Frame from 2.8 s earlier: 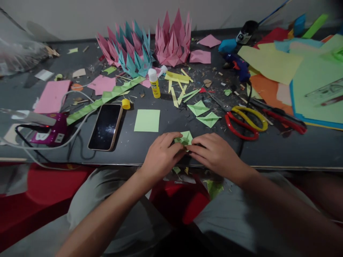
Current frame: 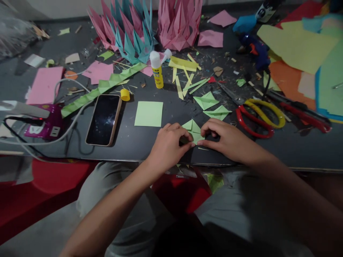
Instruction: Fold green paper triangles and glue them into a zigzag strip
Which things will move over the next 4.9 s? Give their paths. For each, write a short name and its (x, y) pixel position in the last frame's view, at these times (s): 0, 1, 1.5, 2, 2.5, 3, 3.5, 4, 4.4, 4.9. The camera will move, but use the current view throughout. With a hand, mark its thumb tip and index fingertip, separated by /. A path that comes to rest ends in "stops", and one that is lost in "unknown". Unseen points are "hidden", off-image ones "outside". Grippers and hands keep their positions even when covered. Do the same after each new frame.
folded light green origami piece: (193, 131) (190, 132) (192, 134) (182, 131) (181, 127) (183, 127) (183, 128) (180, 128) (182, 130) (181, 132)
left hand: (192, 143)/(190, 142) (184, 139)/(185, 138) (187, 140)/(184, 133) (168, 133)/(182, 132) (183, 142)/(183, 143) (184, 144)/(184, 145) (181, 143)/(184, 144) (178, 152)/(184, 144) (172, 151)/(180, 149) (177, 145)/(181, 139)
right hand: (199, 141)/(203, 138) (199, 135)/(191, 129) (196, 124)/(185, 118) (194, 134)/(177, 128) (190, 143)/(187, 144) (192, 139)/(192, 142) (191, 137)/(193, 140) (190, 138)/(193, 139) (195, 138)/(194, 138) (194, 140)/(185, 141)

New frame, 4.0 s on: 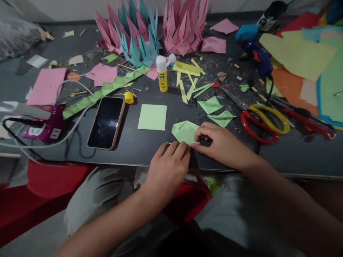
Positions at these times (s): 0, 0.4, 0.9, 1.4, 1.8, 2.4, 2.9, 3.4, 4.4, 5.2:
folded light green origami piece: (185, 132) (187, 133) (186, 135) (182, 136) (188, 128) stops
left hand: (183, 156)/(189, 148) (177, 155)/(185, 153) (182, 149)/(186, 143) (179, 154)/(183, 153) (182, 147)/(183, 146) (186, 140)/(184, 140) (184, 135)/(185, 137) (183, 134)/(184, 135) (174, 135)/(183, 134) (182, 135)/(179, 128)
right hand: (195, 142)/(198, 143) (200, 142)/(200, 142) (200, 145)/(191, 145) (196, 157)/(185, 151) (197, 148)/(189, 141) (200, 147)/(192, 140) (200, 147)/(189, 140) (200, 147)/(190, 140) (201, 147)/(192, 143) (194, 119)/(196, 114)

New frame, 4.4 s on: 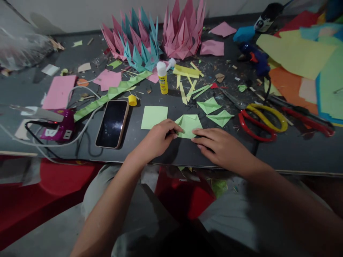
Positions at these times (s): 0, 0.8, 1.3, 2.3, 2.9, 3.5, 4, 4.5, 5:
left hand: (174, 134)/(183, 133) (181, 134)/(179, 127) (179, 125)/(180, 125) (178, 125)/(182, 114) (179, 126)/(181, 125) (183, 138)/(189, 134) (185, 132)/(187, 131) (190, 147)/(191, 139) (193, 158)/(193, 141)
right hand: (200, 145)/(192, 142) (193, 119)/(195, 114) (194, 121)/(188, 118) (191, 125)/(187, 120) (199, 128)/(195, 125) (201, 135)/(196, 119) (195, 127)/(194, 130) (192, 129)/(191, 130) (198, 141)/(192, 137)

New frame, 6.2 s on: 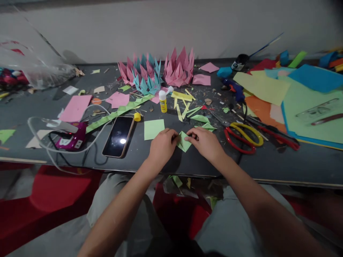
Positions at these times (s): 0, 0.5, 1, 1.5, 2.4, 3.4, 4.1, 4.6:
folded light green origami piece: (184, 141) (185, 146) (185, 147) (189, 149) (189, 149) (192, 149) (192, 148) (189, 150)
left hand: (177, 138)/(178, 138) (176, 144)/(177, 141) (179, 144)/(180, 144) (182, 147)/(185, 147) (180, 151)/(186, 150) (181, 158)/(189, 151) (186, 153)/(188, 151) (185, 149)/(184, 150)
right hand: (186, 138)/(187, 137) (188, 141)/(188, 140) (190, 148)/(191, 144) (195, 147)/(194, 146) (204, 148)/(192, 152) (203, 158)/(192, 152) (196, 153)/(194, 153) (192, 149)/(193, 151)

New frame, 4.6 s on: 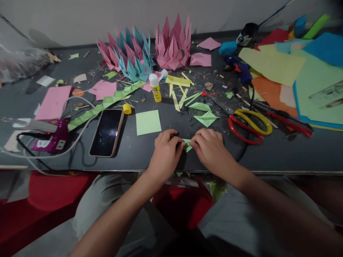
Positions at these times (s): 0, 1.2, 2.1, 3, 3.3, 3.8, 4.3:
folded light green origami piece: (188, 145) (188, 145) (189, 125) stops
light green paper square: (148, 122) (148, 122) (159, 125) (194, 143) (190, 143) (186, 145) (184, 146)
left hand: (183, 143)/(182, 144) (179, 142)/(182, 138) (161, 130)/(160, 123) (182, 145)/(178, 125) (179, 145)/(181, 135) (170, 142)/(181, 142) (170, 143)/(180, 143)
right hand: (191, 143)/(192, 145) (190, 143)/(193, 140) (192, 141)/(191, 131) (195, 146)/(190, 146) (198, 143)/(195, 140) (203, 144)/(192, 145) (202, 145)/(192, 147)

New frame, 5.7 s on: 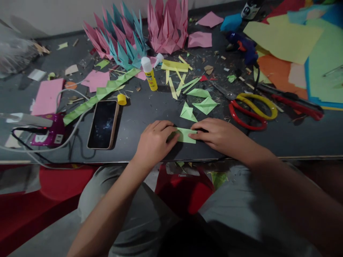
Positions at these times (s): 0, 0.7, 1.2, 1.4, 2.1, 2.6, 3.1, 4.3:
light green paper square: (184, 135) (185, 136) (185, 136) (186, 137) (189, 138) (192, 135) (190, 142) (191, 145)
left hand: (177, 134)/(176, 132) (179, 135)/(180, 133) (176, 135)/(174, 130) (176, 136)/(177, 129) (184, 139)/(184, 134) (182, 135)/(182, 134) (178, 137)/(174, 142) (183, 144)/(186, 141)
right hand: (199, 136)/(189, 137) (197, 135)/(190, 137) (201, 137)/(197, 142) (204, 138)/(195, 139) (199, 137)/(197, 131) (196, 131)/(204, 140) (198, 136)/(205, 141) (197, 141)/(191, 140)

